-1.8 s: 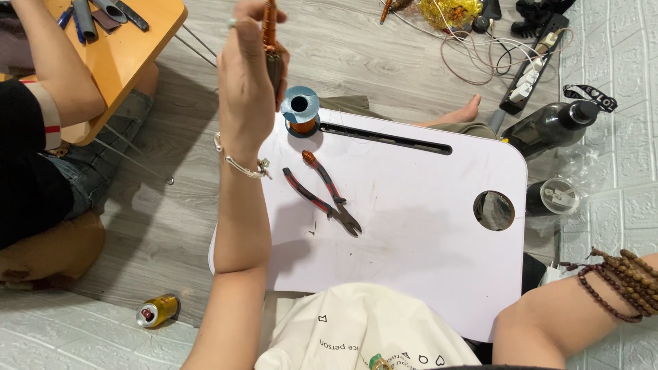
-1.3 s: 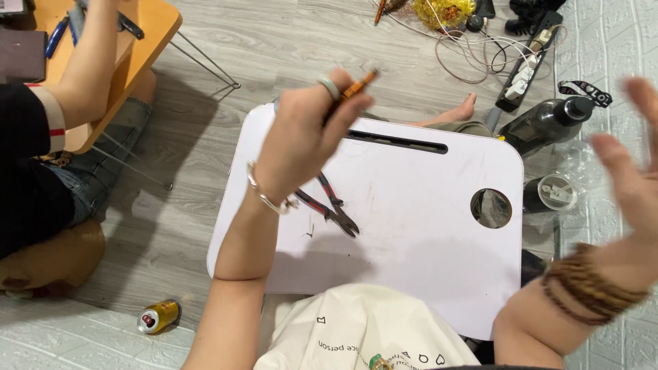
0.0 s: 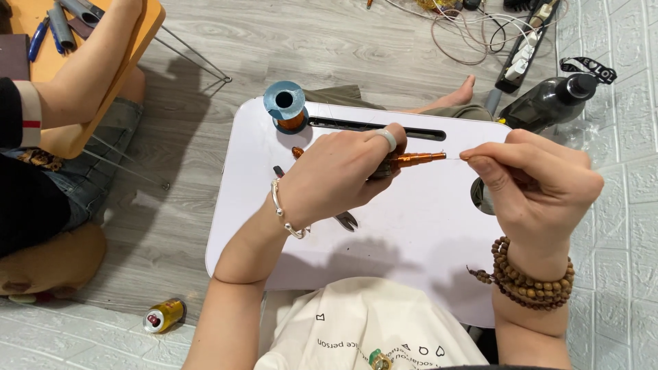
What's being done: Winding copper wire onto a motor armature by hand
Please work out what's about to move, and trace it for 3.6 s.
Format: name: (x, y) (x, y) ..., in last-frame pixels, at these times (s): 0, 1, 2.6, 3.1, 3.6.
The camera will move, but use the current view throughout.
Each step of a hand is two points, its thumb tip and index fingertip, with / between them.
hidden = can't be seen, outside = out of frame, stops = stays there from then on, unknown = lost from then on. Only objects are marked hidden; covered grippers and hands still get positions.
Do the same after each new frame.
motor armature: (385, 165) (303, 76) (378, 110) (359, 105) (310, 72)
thin copper wire strand: (454, 158) (362, 198) hidden hidden hidden
left hand: (393, 169)/(389, 148) (272, 34)/(300, 22) (387, 102)/(401, 115) (371, 88)/(383, 98) (297, 35)/(316, 26)
right hand: (466, 155)/(471, 153) (409, 271)/(409, 267) unknown

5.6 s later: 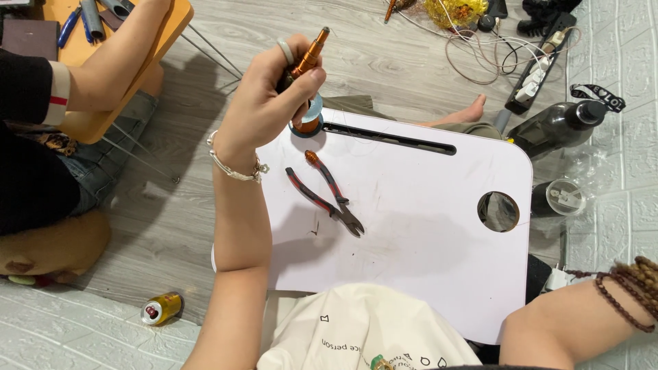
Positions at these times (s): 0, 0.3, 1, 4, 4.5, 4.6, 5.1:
motor armature: (291, 80) (341, 115) (373, 146) (216, 71) (218, 77) (224, 90) (331, 134)
left hand: (324, 76)/(318, 78) (371, 112)/(370, 112) (399, 163)/(411, 128) (171, 21)/(195, 8) (178, 34)/outside (185, 44)/(198, 0) (363, 131)/(367, 95)

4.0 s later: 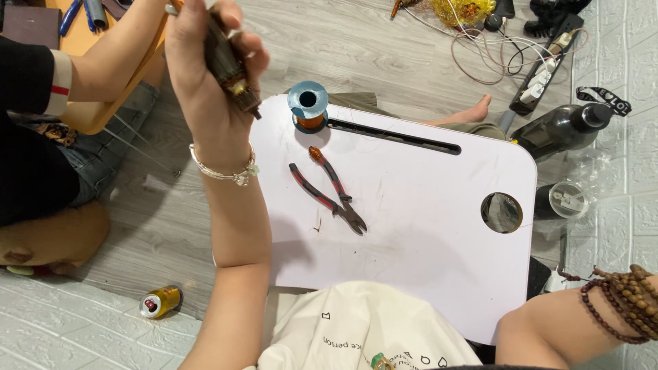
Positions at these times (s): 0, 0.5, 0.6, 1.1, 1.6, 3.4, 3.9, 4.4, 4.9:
motor armature: (226, 64) (228, 70) (235, 83) (343, 132) (369, 147) (287, 92) (273, 90) (204, 79) (277, 130)
thin copper wire strand: hidden hidden hidden hidden hidden hidden (448, 165) (455, 164) (454, 192)
left hand: (183, 11)/outside (190, 24)/outside (197, 34)/outside (376, 130)/(382, 93) (406, 165)/(425, 116) (267, 43)/outside (245, 37)/outside (149, 35)/outside (259, 92)/(266, 48)

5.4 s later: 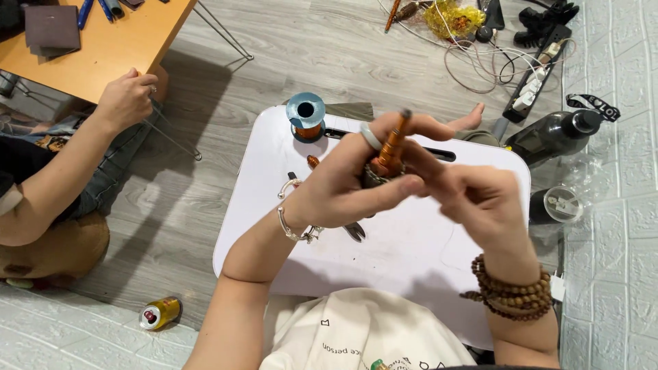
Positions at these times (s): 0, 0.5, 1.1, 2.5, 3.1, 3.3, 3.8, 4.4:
motor armature: (380, 173) (394, 186) (365, 133) (346, 125) (382, 122) (395, 123) (418, 122) (417, 125)
thin copper wire strand: (448, 238) (507, 170) (505, 251) hidden (426, 235) (430, 227) (447, 232) (457, 224)
left hand: (422, 189)/(442, 132) (421, 201)/(450, 156) (401, 137)/(407, 124) (363, 97)/(358, 94) (381, 92)/(386, 75) (388, 100)/(395, 65) (415, 138)/(404, 72) (418, 140)/(389, 91)
right hand: (437, 196)/(437, 183) (599, 159)/(588, 166) (545, 140)/(544, 149) (387, 205)/(410, 139) (396, 178)/(403, 159) (413, 177)/(412, 164) (465, 169)/(441, 174) (468, 165)/(462, 155)

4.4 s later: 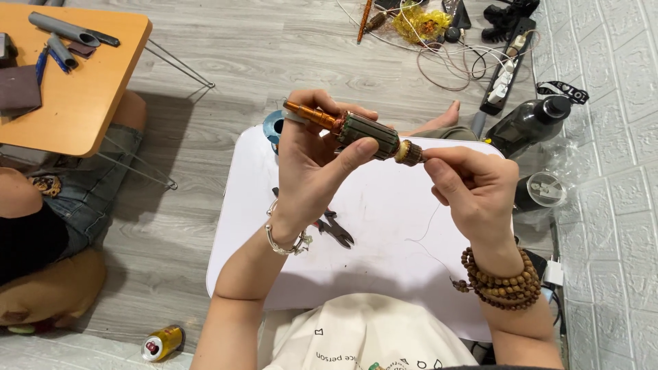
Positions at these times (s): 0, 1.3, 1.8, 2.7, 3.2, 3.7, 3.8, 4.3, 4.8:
motor armature: (368, 136) (374, 152) (380, 158) (408, 168) (381, 198) (386, 170) (385, 167) (397, 172) (398, 172)
thin copper wire strand: (430, 224) (452, 218) (437, 217) (411, 215) (412, 198) (414, 182) (415, 182) (434, 225) (430, 229)
left hand: (372, 150)/(336, 108) (365, 157)/(346, 116) (383, 173)/(350, 133) (367, 193)/(381, 150) (378, 219)/(384, 187) (385, 189)/(391, 154) (385, 187)/(389, 151) (389, 190)/(400, 156) (389, 184)/(406, 153)
right hand: (431, 165)/(425, 156) (440, 176)/(435, 174) (436, 178)/(429, 144) (412, 190)/(416, 149) (394, 212)/(386, 182) (425, 179)/(431, 175) (425, 178)/(431, 180) (442, 171)/(449, 187) (446, 172)/(455, 183)

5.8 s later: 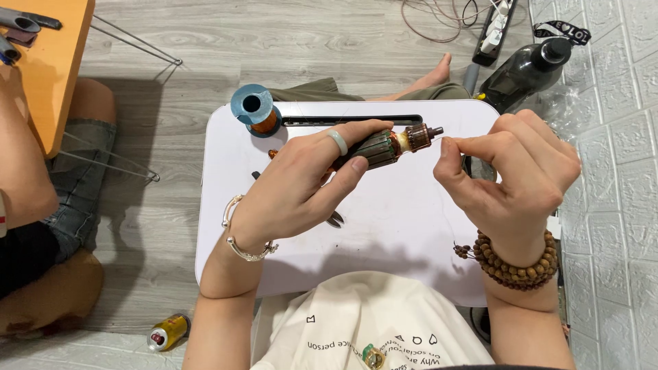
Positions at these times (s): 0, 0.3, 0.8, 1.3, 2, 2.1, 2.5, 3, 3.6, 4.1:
motor armature: (374, 150) (376, 152) (385, 153) (393, 159) (386, 159) (386, 158) (386, 163) (387, 180) (380, 174) (376, 158)
thin copper wire strand: (440, 203) (441, 204) (443, 205) (443, 197) (441, 208) (442, 209) (448, 215) (437, 202) stops
left hand: (358, 166)/(385, 128) (359, 167)/(390, 132) (397, 165)/(409, 135) (399, 173)/(425, 125) (396, 169)/(419, 149) (395, 171)/(417, 153) (398, 174)/(418, 157) (399, 191)/(423, 176) (393, 186)/(414, 168) (390, 169)/(409, 147)
right hand: (444, 139)/(458, 152) (441, 138)/(459, 153) (454, 135)/(470, 149) (448, 131)/(461, 143) (424, 148)/(439, 155) (424, 150)/(439, 158) (429, 158)/(445, 161) (431, 166)/(443, 162) (425, 163)/(433, 157) (426, 168)/(429, 161)

